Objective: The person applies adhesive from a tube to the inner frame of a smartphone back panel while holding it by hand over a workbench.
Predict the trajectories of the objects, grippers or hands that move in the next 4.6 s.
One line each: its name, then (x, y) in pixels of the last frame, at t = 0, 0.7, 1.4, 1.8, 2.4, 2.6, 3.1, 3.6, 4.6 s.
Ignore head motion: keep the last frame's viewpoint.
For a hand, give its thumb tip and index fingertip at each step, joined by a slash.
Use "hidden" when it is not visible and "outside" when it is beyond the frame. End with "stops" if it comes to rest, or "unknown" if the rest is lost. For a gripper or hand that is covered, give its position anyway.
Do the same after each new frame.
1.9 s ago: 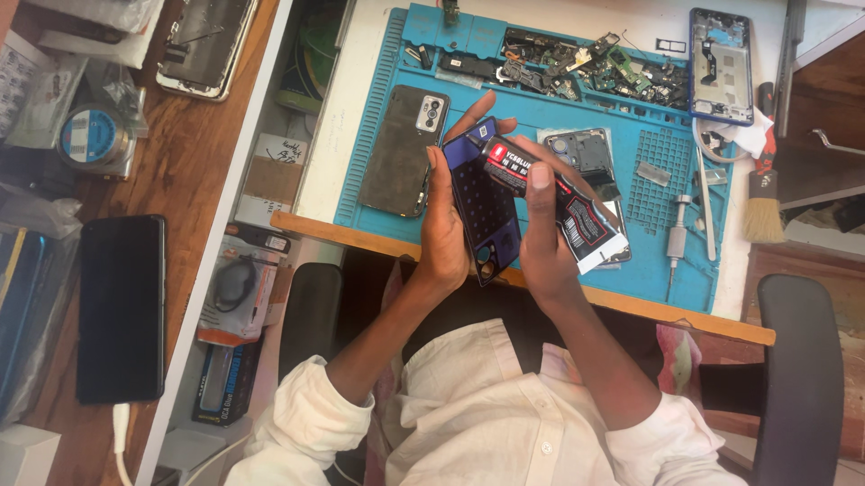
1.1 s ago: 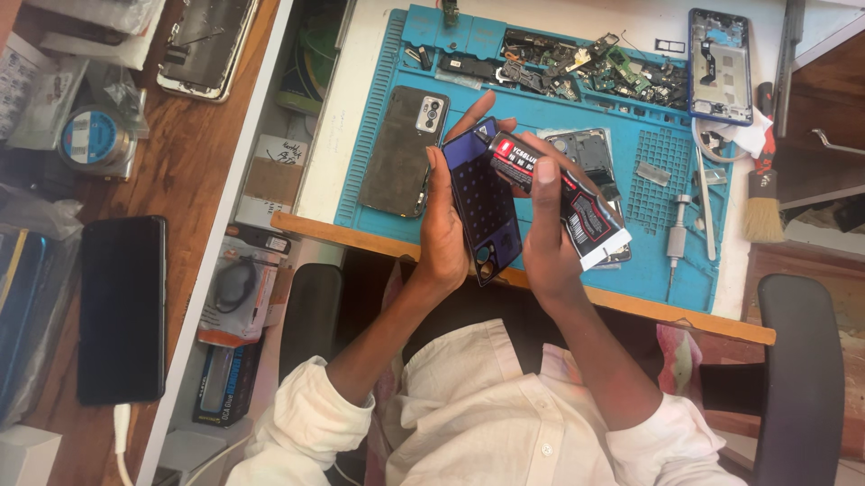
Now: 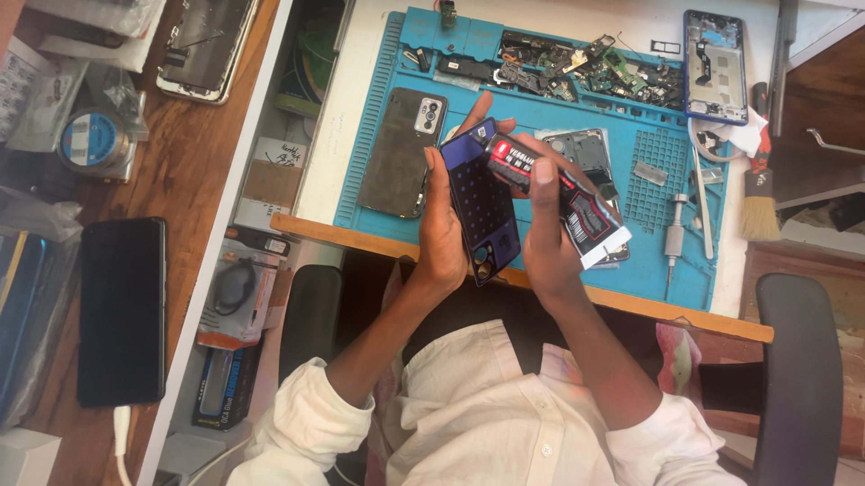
purple smartphone back panel: (480, 201) (481, 202) (480, 200) (479, 201) (481, 201) (481, 199) (501, 161) (512, 196) (482, 198)
black and red adhesive tube: (560, 200) (566, 194) (564, 194) (565, 192) (567, 191) (574, 195) (633, 167) (653, 153) (507, 233)
left hand: (421, 151)/(482, 98) (423, 149)/(484, 103) (423, 151)/(489, 104) (422, 152)/(489, 104) (424, 152)/(490, 105) (422, 148)/(488, 102) (431, 164)/(435, 82) (438, 144)/(549, 140) (456, 152)/(524, 136)
right hand: (546, 167)/(527, 137) (553, 165)/(534, 134) (551, 165)/(534, 136) (556, 163)/(539, 133) (556, 164)/(539, 132) (566, 167)/(547, 138) (661, 151)/(610, 120) (686, 133)/(627, 112) (476, 211)/(470, 184)

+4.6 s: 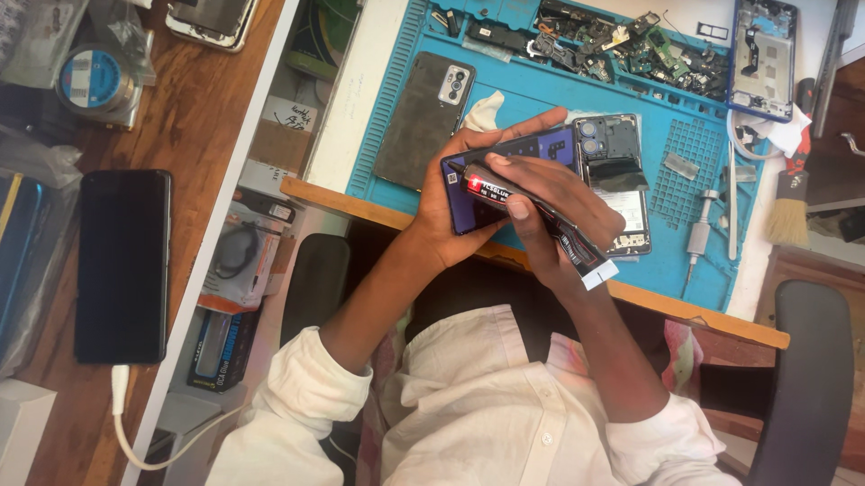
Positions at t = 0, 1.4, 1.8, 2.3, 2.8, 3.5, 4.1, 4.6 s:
purple smartphone back panel: (510, 180) (505, 171) (502, 168) (501, 163) stops
black and red adhesive tube: (539, 220) (544, 220) (540, 224) (544, 226) (543, 231) (558, 226) (556, 230) (565, 221)
left hand: (488, 127)/(561, 116) (483, 126)/(553, 101) (478, 127)/(543, 97) (476, 129)/(535, 95) (474, 134)/(528, 86) (474, 136)/(524, 83) (472, 134)/(519, 82) (472, 129)/(521, 83)
right hand: (509, 194)/(504, 163) (518, 191)/(511, 163) (512, 194)/(506, 170) (519, 196)/(510, 171) (521, 202)/(510, 178) (537, 196)/(522, 173) (532, 202)/(519, 175) (543, 192)/(526, 166)

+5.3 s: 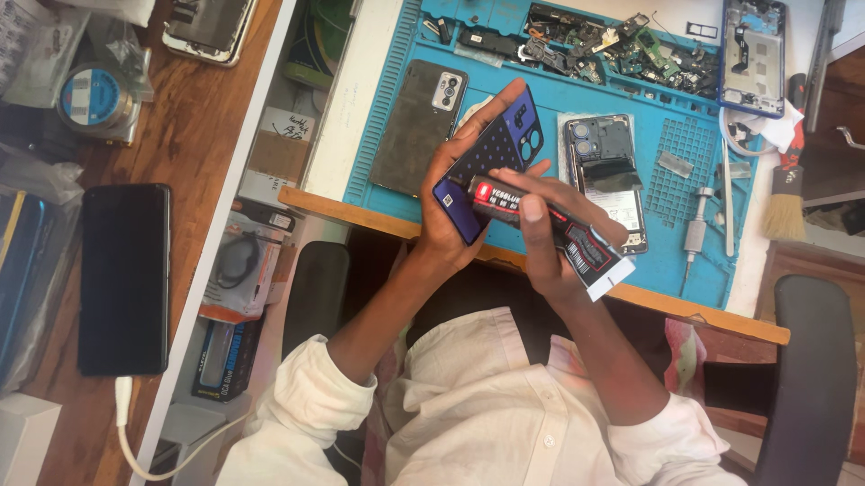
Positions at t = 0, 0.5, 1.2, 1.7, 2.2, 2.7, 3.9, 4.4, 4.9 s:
black and red adhesive tube: (551, 229) (558, 221) (552, 227) (555, 224) (569, 216) (559, 219) (563, 216) stops
right hand: (528, 198)/(511, 174) (538, 192)/(519, 171) (532, 193)/(517, 173) (536, 190)/(521, 169) (548, 184)/(535, 161) (535, 188)/(522, 165) (542, 181)/(530, 160) stops

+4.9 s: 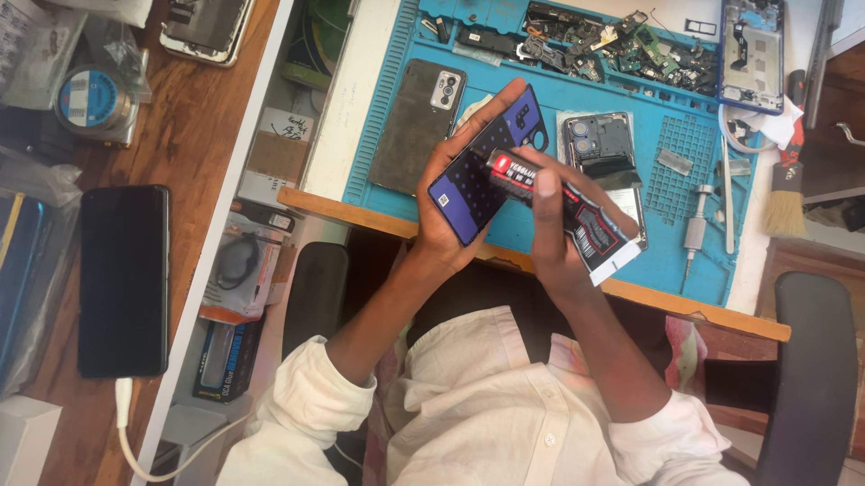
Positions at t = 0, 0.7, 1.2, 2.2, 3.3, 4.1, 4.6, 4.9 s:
right hand: (543, 174)/(531, 153) (548, 173)/(537, 152) (550, 171)/(538, 150) (553, 172)/(542, 149) (551, 170)/(544, 146) (554, 170)/(548, 148) (558, 166)/(553, 139) (559, 162)/(554, 135)

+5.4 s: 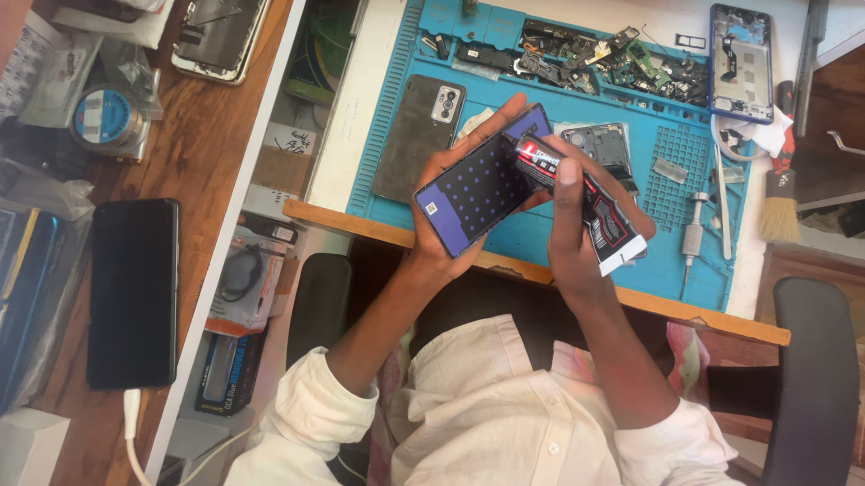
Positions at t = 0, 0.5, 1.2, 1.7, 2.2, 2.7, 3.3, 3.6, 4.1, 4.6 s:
black and red adhesive tube: (578, 198) (573, 203) (581, 195) (583, 194) (580, 196) (592, 192) (590, 195) (584, 198) (601, 189) (603, 187)
right hand: (563, 166)/(556, 141) (560, 170)/(554, 145) (572, 161)/(559, 143) (574, 165)/(559, 141) (570, 159)/(556, 134) (580, 156)/(569, 136) (577, 158)/(571, 136) (570, 163)/(563, 141) (588, 155)/(579, 131) (592, 154)/(582, 132)

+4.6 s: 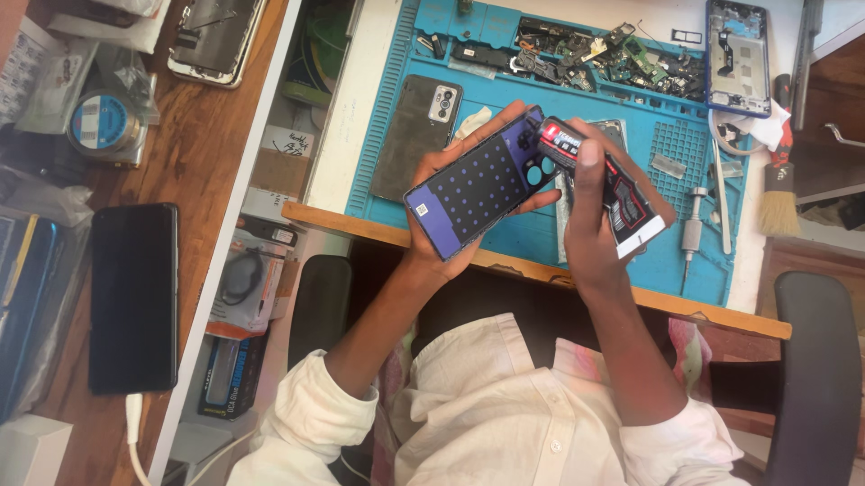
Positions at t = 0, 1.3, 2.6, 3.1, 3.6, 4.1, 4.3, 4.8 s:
black and red adhesive tube: (599, 182) (592, 188) (610, 178) (607, 181) (616, 177) stops
right hand: (588, 149)/(577, 127) (583, 151)/(573, 127) (604, 144)/(595, 122) (598, 147)/(587, 124) stops

